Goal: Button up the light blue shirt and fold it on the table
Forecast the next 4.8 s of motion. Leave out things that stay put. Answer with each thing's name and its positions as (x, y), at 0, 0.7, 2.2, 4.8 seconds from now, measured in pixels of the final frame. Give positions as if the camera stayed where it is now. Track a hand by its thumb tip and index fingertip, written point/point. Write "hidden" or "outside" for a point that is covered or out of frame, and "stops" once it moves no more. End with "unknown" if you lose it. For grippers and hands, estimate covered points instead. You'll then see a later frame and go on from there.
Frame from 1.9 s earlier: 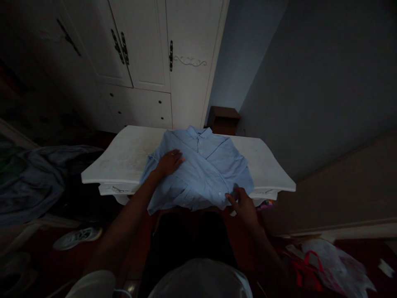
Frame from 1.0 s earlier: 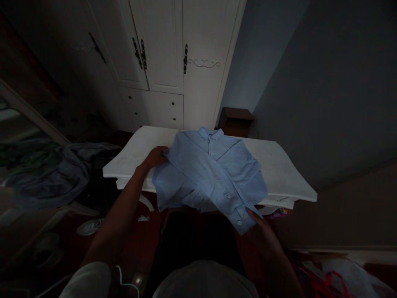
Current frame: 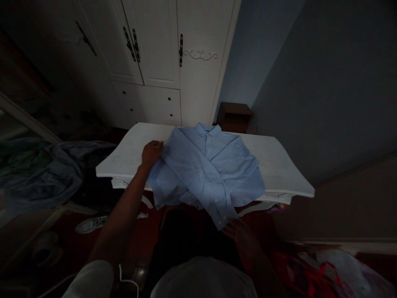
light blue shirt: (205, 168) (206, 167) (205, 170) (203, 181)
right hand: (232, 221)/(230, 219) (228, 220)/(225, 218) (249, 209)/(249, 208) (249, 223)/(249, 222)

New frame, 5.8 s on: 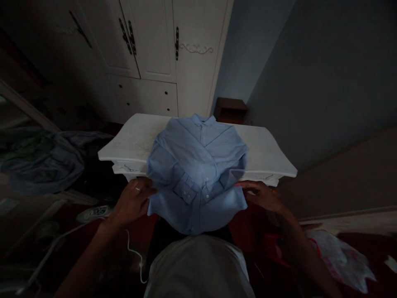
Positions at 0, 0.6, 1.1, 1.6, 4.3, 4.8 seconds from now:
light blue shirt: (198, 170) (199, 172) (198, 170) (197, 165) (200, 143) (199, 144)
left hand: (150, 196)/(156, 193) (156, 186)/(165, 179) (154, 199)/(174, 187) (163, 193)/(175, 192) (177, 115)/(174, 116) (166, 114)/(164, 113)
right hand: (242, 194)/(235, 187) (243, 183)/(247, 182) (241, 186)/(231, 182) (233, 192)/(224, 189) (224, 121)/(225, 121) unknown

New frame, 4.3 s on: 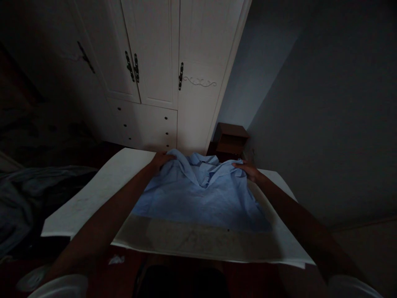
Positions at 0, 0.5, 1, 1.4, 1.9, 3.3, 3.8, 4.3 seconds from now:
left hand: (174, 156)/(171, 156) (162, 153)/(160, 150) (162, 155)/(159, 155) (154, 179)/(143, 173) (141, 200)/(138, 198) (137, 205)/(136, 200) stops

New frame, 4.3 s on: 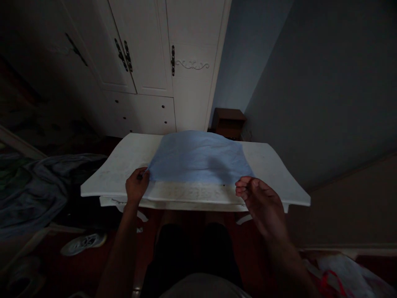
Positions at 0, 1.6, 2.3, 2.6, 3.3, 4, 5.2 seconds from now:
left hand: (148, 171)/(147, 170) (142, 174)/(144, 171) (186, 150)/(185, 145) (192, 153)/(190, 144) (180, 139)/(176, 133) (192, 146)/(191, 140) (179, 129)/(179, 128)
right hand: (252, 180)/(242, 182) (255, 183)/(257, 183) (218, 154)/(219, 147) (202, 161)/(203, 151) (212, 153)/(212, 145) (218, 145)/(221, 141) (225, 136)/(222, 137)

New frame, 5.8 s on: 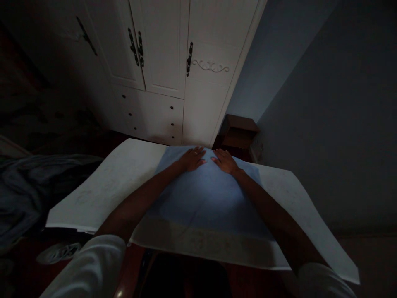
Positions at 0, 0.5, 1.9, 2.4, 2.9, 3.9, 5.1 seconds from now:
light blue shirt: (206, 190) (206, 190) (208, 185) (206, 181) (208, 185) (208, 185) (212, 189)
left hand: (205, 161)/(205, 152) (192, 146)/(195, 148) (145, 197)/(142, 192) unknown
right hand: (212, 158)/(213, 151) (217, 158)/(222, 150) (275, 216)/(275, 206) (278, 223)/(273, 218) (243, 215)/(244, 196) (239, 203)/(242, 190) (160, 153)/(162, 164)

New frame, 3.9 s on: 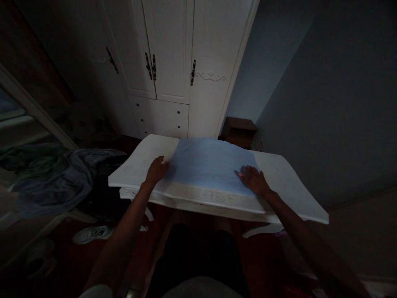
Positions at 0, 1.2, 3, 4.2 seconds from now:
light blue shirt: (213, 166) (217, 166) (230, 163) (234, 170)
left hand: (168, 163)/(165, 158) (174, 162)/(174, 162) (252, 162)/(250, 155) (272, 188)/(272, 180)
right hand: (237, 174)/(240, 166) (178, 138)/(179, 148) (230, 135)/(232, 133) (249, 155)/(251, 154)

